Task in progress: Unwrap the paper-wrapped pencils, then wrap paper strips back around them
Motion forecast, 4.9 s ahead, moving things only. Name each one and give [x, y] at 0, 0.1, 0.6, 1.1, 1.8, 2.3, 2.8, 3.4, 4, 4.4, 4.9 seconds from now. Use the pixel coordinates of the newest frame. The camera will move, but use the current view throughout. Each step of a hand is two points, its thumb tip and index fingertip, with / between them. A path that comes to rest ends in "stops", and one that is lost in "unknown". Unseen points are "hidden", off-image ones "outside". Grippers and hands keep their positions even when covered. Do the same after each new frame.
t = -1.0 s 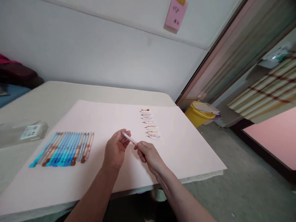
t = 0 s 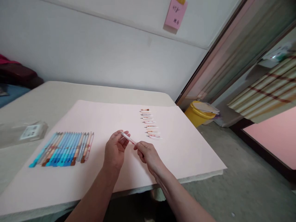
white and pink pen: [129, 139] [129, 139] [129, 139] [129, 141] [130, 145] [131, 143] [127, 139] [127, 140] [123, 142] [98, 139] [96, 143]
left hand: [122, 134]/[121, 132] [120, 133]/[119, 133] [119, 132]/[121, 132] [120, 133]/[120, 133] [121, 132]/[121, 133] [129, 136]/[131, 139] [121, 134]/[122, 134] [123, 133]/[123, 134] [125, 138]/[126, 138] [99, 142]/[96, 140] [107, 145]/[107, 147]
right hand: [138, 143]/[136, 150] [137, 144]/[136, 150] [137, 144]/[136, 150] [136, 145]/[135, 151] [135, 148]/[134, 154] [137, 144]/[135, 152] [143, 142]/[134, 140] [137, 147]/[134, 142] [132, 152]/[130, 152] [133, 149]/[131, 150] [141, 143]/[139, 145]

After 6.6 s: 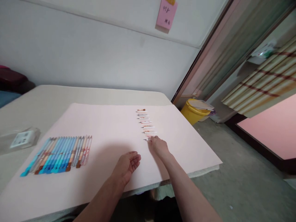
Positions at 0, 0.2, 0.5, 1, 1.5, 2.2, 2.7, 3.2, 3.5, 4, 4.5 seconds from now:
white pen tip section: [147, 140] [145, 142] [133, 150] [130, 148] [126, 145] [121, 141] [122, 142] [125, 143] [124, 143] [123, 145] [119, 144]
thin white pen refill: [151, 138] [151, 138] [151, 138] [151, 138] [142, 139] [134, 145] [134, 145] [132, 146] [131, 147] [130, 147] [126, 146]
left hand: [138, 153]/[136, 153] [137, 153]/[136, 153] [135, 151]/[134, 151] [129, 147]/[129, 146] [124, 145]/[124, 144] [120, 141]/[119, 140] [122, 141]/[121, 140] [128, 143]/[127, 143] [129, 144]/[128, 145] [128, 145]/[127, 146] [122, 143]/[121, 144]
right hand: [152, 141]/[152, 140] [148, 142]/[149, 143] [135, 152]/[135, 152] [160, 140]/[158, 140] [151, 144]/[149, 145] [145, 146]/[144, 149] [144, 146]/[143, 149] [140, 148]/[139, 150] [139, 148]/[138, 151] [137, 150]/[135, 151] [155, 137]/[155, 137]

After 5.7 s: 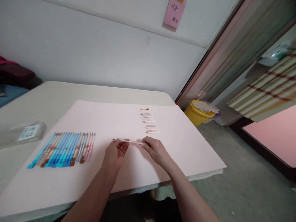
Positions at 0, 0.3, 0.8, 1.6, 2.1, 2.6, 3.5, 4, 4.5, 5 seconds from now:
pink patterned pen barrel: [141, 144] [137, 145] [136, 144] [132, 145] stops
right hand: [145, 145]/[145, 147] [142, 146]/[140, 147] [140, 146]/[140, 148] [137, 144]/[135, 150] [135, 146]/[135, 150] [135, 147]/[135, 147] [136, 148]/[136, 147] [136, 148]/[135, 147] [134, 148]/[135, 143] [135, 148]/[135, 147]

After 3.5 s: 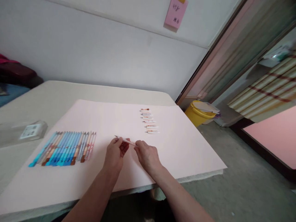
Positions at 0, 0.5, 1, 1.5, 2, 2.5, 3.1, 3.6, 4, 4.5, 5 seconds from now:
right hand: [136, 148]/[137, 147] [137, 148]/[136, 147] [135, 147]/[136, 143] [136, 148]/[136, 147] [135, 149]/[135, 147] [135, 148]/[136, 147] [135, 144]/[131, 151] [136, 149]/[134, 145] [136, 148]/[135, 146] [135, 144]/[133, 153] [135, 145]/[133, 150]

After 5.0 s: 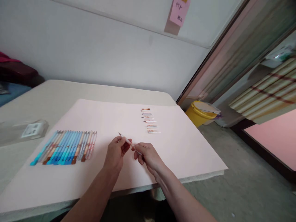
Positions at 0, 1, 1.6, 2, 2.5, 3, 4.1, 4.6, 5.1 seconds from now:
pink patterned pen barrel: [132, 146] [132, 148] [105, 141] [106, 145] [92, 148] hidden [98, 148] stops
white pen tip section: [122, 136] [122, 135] [106, 134] [107, 137] [99, 136] [106, 135] [99, 135] stops
left hand: [126, 137]/[126, 140] [129, 139]/[128, 141] [105, 141]/[103, 139] [121, 153]/[122, 148] [116, 151]/[114, 142] [116, 150]/[115, 145] [112, 146]/[114, 144] [135, 153]/[138, 147] [144, 144]/[145, 143]
right hand: [135, 145]/[133, 150] [133, 144]/[131, 151] [134, 147]/[132, 148] [139, 142]/[138, 145] [140, 141]/[139, 144] [141, 142]/[140, 144] [164, 132]/[162, 131] [160, 135]/[159, 132] [160, 137]/[158, 137]

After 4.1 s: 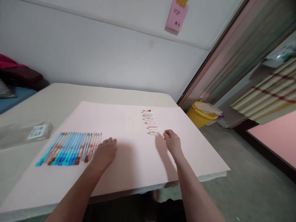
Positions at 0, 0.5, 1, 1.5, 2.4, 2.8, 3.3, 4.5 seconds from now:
thin white pen refill: [154, 134] [154, 134] [158, 136] [152, 137] [139, 135] [142, 131] [142, 134] [140, 136]
white pen tip section: hidden hidden hidden hidden [136, 142] [129, 136] [131, 136] [130, 138]
left hand: [114, 147]/[116, 145] [137, 154]/[139, 148] [146, 145]/[146, 144] [142, 148]/[141, 147] [139, 140]/[139, 140] [128, 135]/[128, 135] [129, 135]/[129, 135] [133, 137]/[131, 138]
right hand: [165, 133]/[164, 133] [161, 136]/[160, 134] [162, 138]/[159, 138] [156, 142]/[153, 141] [145, 141]/[142, 143] [153, 138]/[151, 138] [151, 138]/[149, 139] [146, 137]/[145, 141]

